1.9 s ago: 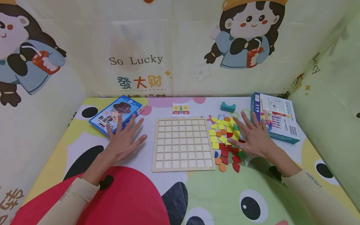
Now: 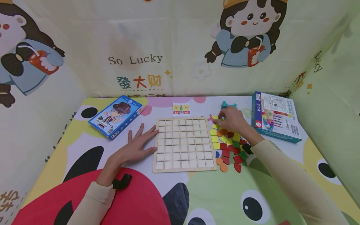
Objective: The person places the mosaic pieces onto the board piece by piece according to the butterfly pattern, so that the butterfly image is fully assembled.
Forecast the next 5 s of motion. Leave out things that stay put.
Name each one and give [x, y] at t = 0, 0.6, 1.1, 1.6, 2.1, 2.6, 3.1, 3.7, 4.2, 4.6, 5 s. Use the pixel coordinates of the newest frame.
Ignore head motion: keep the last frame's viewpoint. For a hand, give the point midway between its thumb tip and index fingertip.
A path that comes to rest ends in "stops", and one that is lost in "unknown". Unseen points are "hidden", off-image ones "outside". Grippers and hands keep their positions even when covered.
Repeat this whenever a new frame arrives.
yellow rounded mosaic tile: [215, 117] [214, 117] [213, 117] [205, 116] [182, 122] [164, 127] [161, 129] stops
right hand: [217, 120] [216, 119] [215, 119] [207, 118] [185, 124] [165, 129] [163, 131] [178, 125] [210, 124] [216, 134] [215, 135]

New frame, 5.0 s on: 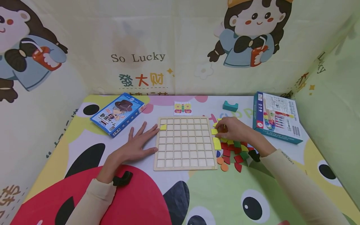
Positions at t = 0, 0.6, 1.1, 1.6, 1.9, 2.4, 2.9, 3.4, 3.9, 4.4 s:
yellow square mosaic tile: [214, 131] [211, 127] [184, 124] [170, 126] stops
right hand: [216, 135] [213, 132] [185, 127] [171, 129] [171, 130] [174, 128] [206, 121] [218, 125] [215, 129] [214, 127]

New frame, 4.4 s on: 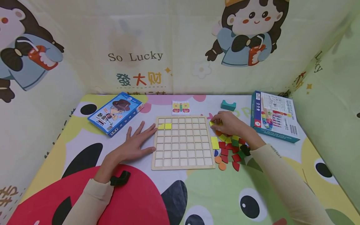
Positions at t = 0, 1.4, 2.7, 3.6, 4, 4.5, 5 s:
yellow rounded mosaic tile: [212, 124] [175, 126] stops
orange round mosaic tile: [218, 133] hidden hidden [216, 131] [215, 130] [213, 128] [193, 126]
right hand: [212, 126] [174, 129] [204, 127] [215, 134] [216, 133] [214, 131] [194, 128]

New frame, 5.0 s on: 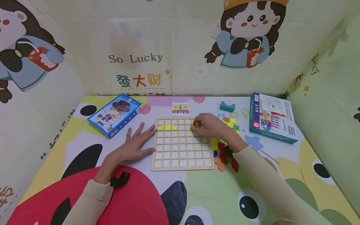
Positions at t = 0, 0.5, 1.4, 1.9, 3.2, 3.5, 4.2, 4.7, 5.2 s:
orange round mosaic tile: [193, 127] [182, 127] stops
yellow rounded mosaic tile: [218, 121] [218, 121] [218, 121] [218, 121] [213, 123] [212, 124] [212, 123] [204, 123] [190, 127]
right hand: [193, 129] [182, 129] [193, 127] [217, 122] [213, 124] [213, 123] [214, 125] [207, 126] [191, 130]

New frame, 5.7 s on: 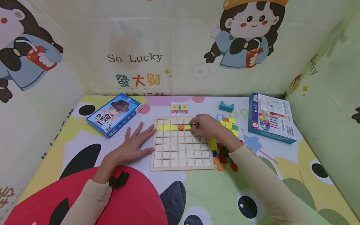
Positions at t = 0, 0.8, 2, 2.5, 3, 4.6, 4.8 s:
yellow square mosaic tile: hidden hidden [219, 138] [219, 137] [218, 135] [194, 126] [194, 126]
right hand: [189, 130] [200, 130] [222, 142] [221, 141] [220, 138] [192, 130] [192, 130]

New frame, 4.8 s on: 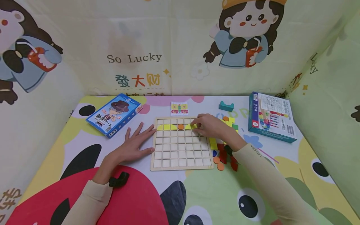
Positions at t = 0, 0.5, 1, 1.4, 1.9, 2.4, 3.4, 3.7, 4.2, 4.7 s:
yellow rounded mosaic tile: hidden hidden hidden hidden [222, 120] [217, 120] [217, 120] [217, 120] [210, 122] [200, 126]
right hand: [192, 130] [196, 129] [219, 124] [223, 125] [221, 123] [217, 122] [216, 123] [217, 123] [209, 126] [199, 129]

